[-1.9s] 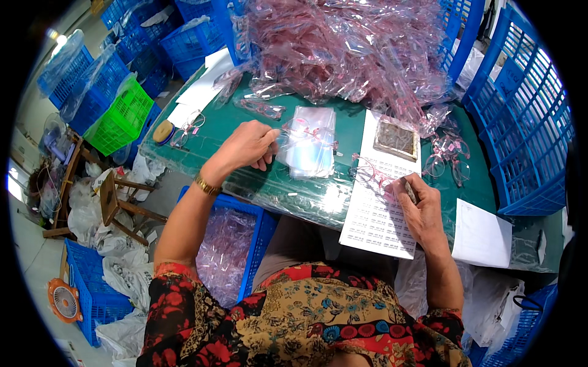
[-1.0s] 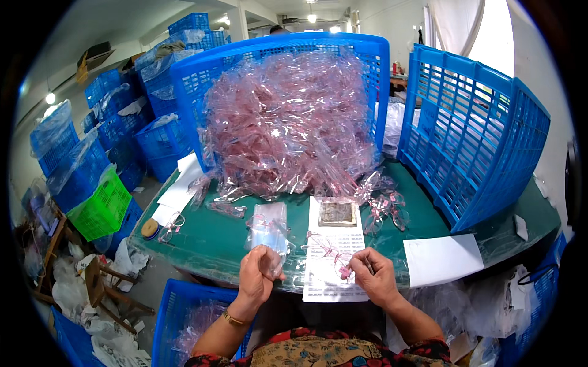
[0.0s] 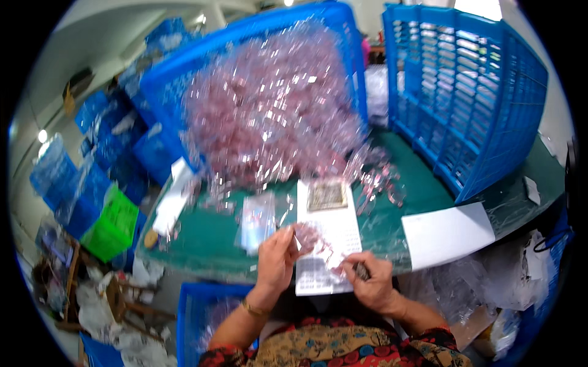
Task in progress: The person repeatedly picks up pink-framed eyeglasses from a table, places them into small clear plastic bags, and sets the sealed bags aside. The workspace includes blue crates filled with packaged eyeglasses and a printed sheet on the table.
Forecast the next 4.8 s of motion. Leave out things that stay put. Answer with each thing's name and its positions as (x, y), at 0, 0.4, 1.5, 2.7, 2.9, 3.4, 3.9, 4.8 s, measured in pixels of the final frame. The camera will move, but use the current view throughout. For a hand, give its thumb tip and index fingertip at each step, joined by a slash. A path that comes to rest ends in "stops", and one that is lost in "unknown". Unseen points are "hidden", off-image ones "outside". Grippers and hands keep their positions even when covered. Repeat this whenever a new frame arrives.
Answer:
pink-framed eyeglasses: (322, 250) (322, 245) (325, 246) (314, 250) (313, 248) (314, 239) (319, 251) (296, 266)
small clear plastic bag: (296, 234) (304, 234) (318, 238) (313, 249) (312, 249) (316, 245) (322, 254) (299, 268)
small dark stamp tool: (362, 272) (354, 270) (365, 267) (355, 277) (355, 272) (357, 275) (372, 272) (354, 282)
left hand: (285, 230)/(300, 226) (292, 230)/(304, 225) (305, 239)/(323, 236) (311, 243)/(323, 233) (314, 247)/(327, 240) (326, 254)/(333, 246) (289, 235)/(299, 223) (257, 227)/(277, 247)
right hand: (343, 269)/(348, 259) (337, 269)/(345, 247) (346, 263)/(355, 238) (337, 275)/(339, 242) (338, 276)/(340, 242) (352, 272)/(335, 250) (357, 269)/(349, 263) (337, 279)/(328, 278)

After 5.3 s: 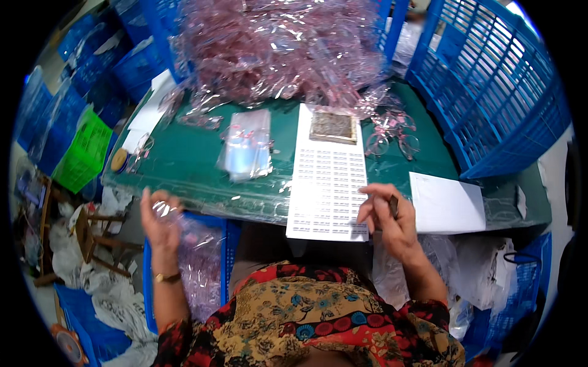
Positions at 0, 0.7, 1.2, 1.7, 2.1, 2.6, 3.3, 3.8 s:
pink-framed eyeglasses: (380, 137) (379, 136) (374, 139) (297, 196) (306, 214) (308, 210) (295, 203) (297, 203)
small dark stamp tool: (394, 206) (399, 146) (400, 153) (335, 148) (327, 144) (324, 149) (319, 203) (323, 204)
left hand: (151, 189)/(167, 201) (339, 130)/(338, 131) (378, 116)/(370, 127) (280, 184)/(294, 192) (287, 187)/(303, 215) (289, 183)/(306, 207) (288, 183)/(308, 198) (287, 183)/(307, 199)
right hand: (377, 198)/(363, 190) (386, 142)/(387, 150) (385, 147)/(378, 155) (338, 144)/(347, 150) (327, 143)/(338, 144) (319, 150)/(334, 147) (298, 208)/(319, 204) (304, 208)/(323, 204)

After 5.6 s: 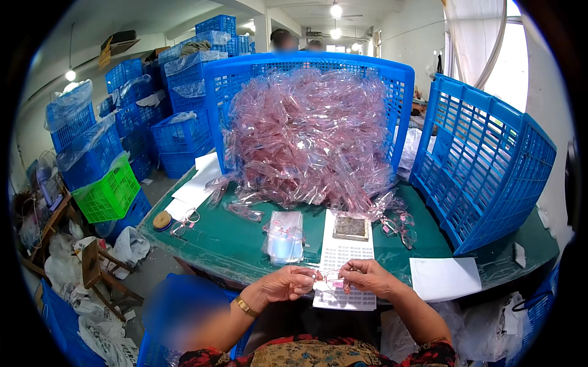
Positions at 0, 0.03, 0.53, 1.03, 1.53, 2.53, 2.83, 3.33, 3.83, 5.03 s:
pink-framed eyeglasses: (325, 280) (324, 280) (328, 274) (332, 273) (333, 275) (336, 273) (334, 271) (334, 272) (344, 259) (337, 272)
small clear plastic bag: hidden hidden (285, 236) (285, 236) (281, 237) (281, 238) (279, 238) (274, 237) (258, 229) (287, 242)
small dark stamp tool: (355, 270) (354, 270) (363, 265) (368, 262) (369, 265) (371, 263) (370, 263) (370, 263) (380, 264) (372, 291)
left hand: (311, 281)/(321, 278) (311, 281)/(321, 278) (271, 246)/(276, 255) (275, 233)/(260, 243) (268, 235)/(264, 246) (262, 225)/(255, 244) (254, 226)/(260, 241) (259, 229)/(264, 240) (264, 230)/(274, 230) (285, 241)/(297, 236)
right hand: (342, 274)/(338, 277) (342, 274)/(338, 277) (353, 268)/(348, 273) (358, 267)/(354, 272) (357, 270)/(355, 275) (359, 266)/(360, 272) (359, 266)/(360, 273) (360, 266)/(361, 272) (367, 263)/(365, 268) (355, 288)/(358, 282)

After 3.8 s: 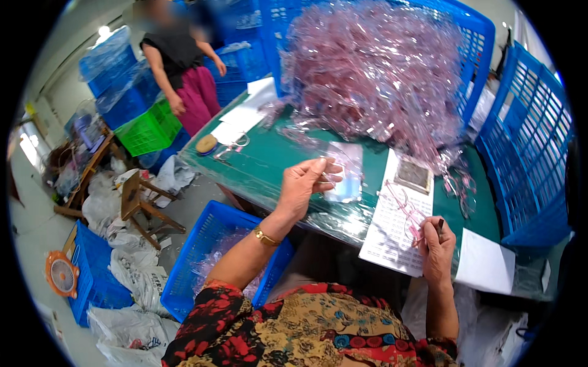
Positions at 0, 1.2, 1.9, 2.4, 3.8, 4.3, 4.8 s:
pink-framed eyeglasses: (404, 211) (395, 224) (395, 221) (391, 221) (389, 216) (384, 228) (390, 213)
small clear plastic bag: (317, 158) (349, 178) (345, 169) (345, 172) (372, 184) (380, 213) (388, 221)
small dark stamp tool: (439, 228) (425, 257) (426, 255) (422, 255) (417, 255) (408, 268) (406, 265)
left hand: (323, 160)/(334, 162) (346, 176)/(359, 173) (345, 169)/(358, 170) (344, 175)/(354, 176) (375, 194)/(388, 199) (384, 198)/(395, 200) (393, 234)/(402, 230)
right hand: (427, 222)/(423, 228) (408, 247)/(414, 242) (410, 245)/(414, 241) (407, 246)/(410, 242) (404, 241)/(406, 239) (386, 259)/(399, 246) (393, 251)/(407, 225)

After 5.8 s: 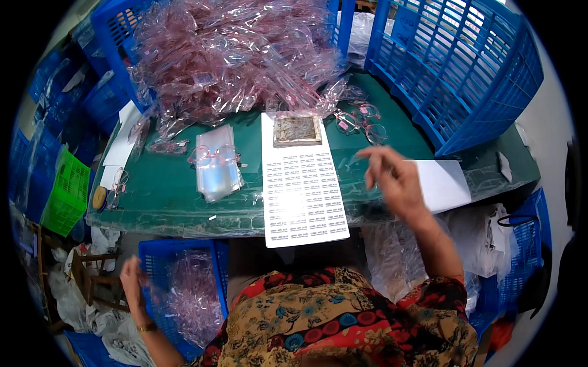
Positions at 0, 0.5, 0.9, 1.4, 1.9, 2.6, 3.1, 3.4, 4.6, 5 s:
pink-framed eyeglasses: (372, 128) (370, 134) (322, 162) (271, 197) (289, 214) (274, 218) (275, 218) (275, 218) (277, 215) (278, 213)
small dark stamp tool: (390, 168) (393, 131) (353, 164) (324, 160) (313, 149) (301, 199) (301, 214) stops
left hand: (135, 260)/(141, 267) (191, 214)/(196, 211) (307, 167)/(317, 163) (238, 195)/(258, 207) (260, 208)/(274, 226) (260, 203)/(277, 219) (261, 203)/(278, 218) (260, 203)/(279, 218) (260, 202)/(279, 219) (272, 225)/(278, 217)
right hand: (373, 169)/(361, 157) (382, 135)/(379, 142) (339, 169)/(333, 176) (321, 156)/(324, 174) (310, 147)/(324, 149) (280, 207)/(298, 210) (282, 221)/(304, 214) stops

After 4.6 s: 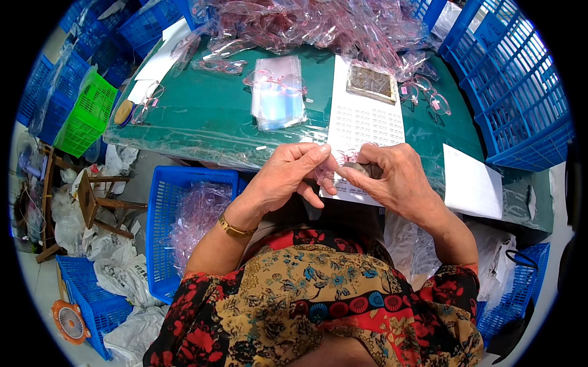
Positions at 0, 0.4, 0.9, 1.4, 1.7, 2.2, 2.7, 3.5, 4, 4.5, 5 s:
pink-framed eyeglasses: (338, 163) (341, 161) (349, 157) (345, 167) (341, 159) (338, 164) (336, 160) (337, 158) (338, 158) (363, 137) (355, 139)
small clear plastic bag: hidden hidden hidden hidden (280, 89) (280, 89) (280, 89) (274, 90) (264, 90) (266, 97) (282, 98)
small dark stamp tool: (364, 171) (365, 170) (397, 147) (388, 153) (379, 151) (382, 156) (386, 149) (389, 149) (390, 149) (412, 168) (402, 178)
left hand: (324, 144)/(336, 168) (333, 173)/(337, 166) (317, 166)/(327, 160) (324, 170)/(322, 167) (318, 168)/(317, 165) (308, 168)/(317, 155) (250, 85)/(234, 107) (250, 93)/(242, 107) (225, 90)/(219, 119) (253, 93)/(271, 100) (268, 94)/(290, 100)
right hand: (345, 170)/(368, 171) (346, 172)/(368, 171) (377, 146)/(380, 141) (368, 157)/(361, 153) (361, 152)/(350, 154) (363, 156)/(350, 158) (370, 149)/(358, 156) (373, 149)/(362, 157) (373, 150)/(364, 157) (394, 156)/(390, 153) (378, 165)/(382, 156)

